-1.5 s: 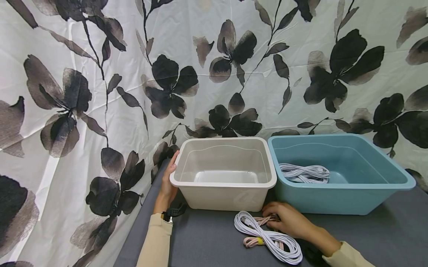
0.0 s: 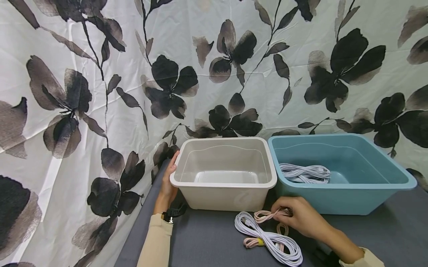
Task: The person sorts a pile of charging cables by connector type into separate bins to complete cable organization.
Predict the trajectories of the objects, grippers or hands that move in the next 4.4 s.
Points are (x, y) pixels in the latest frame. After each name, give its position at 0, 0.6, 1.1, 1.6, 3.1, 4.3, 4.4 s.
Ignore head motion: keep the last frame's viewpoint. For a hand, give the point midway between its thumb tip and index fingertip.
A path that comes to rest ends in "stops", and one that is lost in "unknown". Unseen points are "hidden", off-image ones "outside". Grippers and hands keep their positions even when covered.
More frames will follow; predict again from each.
pink coiled cable: (272, 215) (267, 213) (263, 203) (262, 175) (234, 136) (226, 139) (226, 140)
right hand: (278, 216) (275, 214) (271, 204) (270, 177) (243, 136) (234, 139) (233, 139)

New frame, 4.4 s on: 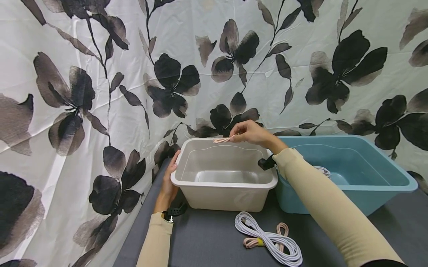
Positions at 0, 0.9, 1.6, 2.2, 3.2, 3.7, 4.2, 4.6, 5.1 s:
pink coiled cable: (228, 139) (230, 179) stops
white coiled cable: (267, 237) (267, 237) (267, 237) (267, 237) (267, 237) (267, 237) (267, 237) (264, 237) (263, 247)
right hand: (235, 139) (235, 143) (247, 154) (268, 202) (258, 239) (257, 242) (256, 245) (260, 247) (265, 237)

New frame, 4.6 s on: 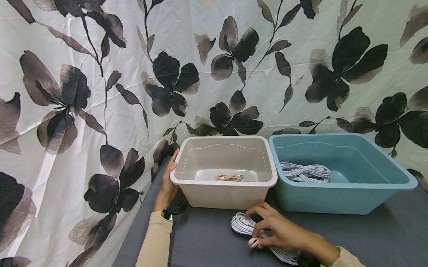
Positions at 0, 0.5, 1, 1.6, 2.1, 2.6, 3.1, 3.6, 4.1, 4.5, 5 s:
pink cable with yellow tie: (257, 241) (262, 235) (265, 224) (267, 219) (265, 198) (257, 167) (248, 148) (245, 145) (242, 145) (238, 147) (236, 154)
white coiled cable: (264, 235) (263, 245) stops
right hand: (260, 246) (265, 235) (265, 221) (263, 215) (264, 198) (254, 168) (247, 151) (244, 147) (241, 146) (237, 149) (236, 151)

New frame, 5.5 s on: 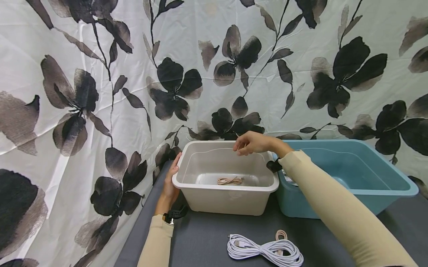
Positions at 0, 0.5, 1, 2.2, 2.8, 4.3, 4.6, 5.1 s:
white coiled cable: (264, 250) (264, 250) (264, 250) (263, 248) (264, 248) (291, 209) (298, 202) (311, 178)
right hand: (241, 153) (249, 162) (265, 194) (262, 252) (263, 252) (295, 212) (302, 203) (316, 177)

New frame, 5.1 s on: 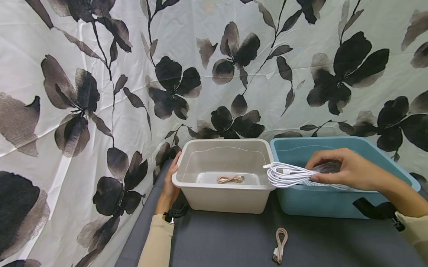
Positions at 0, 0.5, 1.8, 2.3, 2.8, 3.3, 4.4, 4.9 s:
white coiled cable: (309, 177) (315, 156) (315, 144) (315, 181) stops
right hand: (316, 176) (323, 156) (323, 147) (321, 143) (319, 143) (313, 165) (286, 236) (283, 245)

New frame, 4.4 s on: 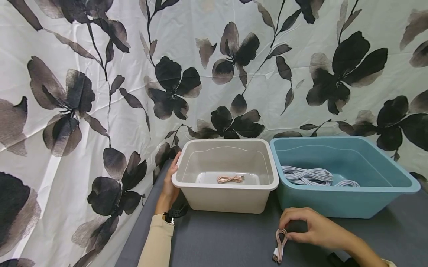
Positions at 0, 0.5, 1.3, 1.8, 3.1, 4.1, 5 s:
pink folded flat cable: (280, 245) (280, 245) (280, 246) (280, 247) (280, 231) (276, 198) (262, 159)
right hand: (289, 234) (285, 243) (284, 248) (285, 249) (284, 235) (279, 202) (266, 162)

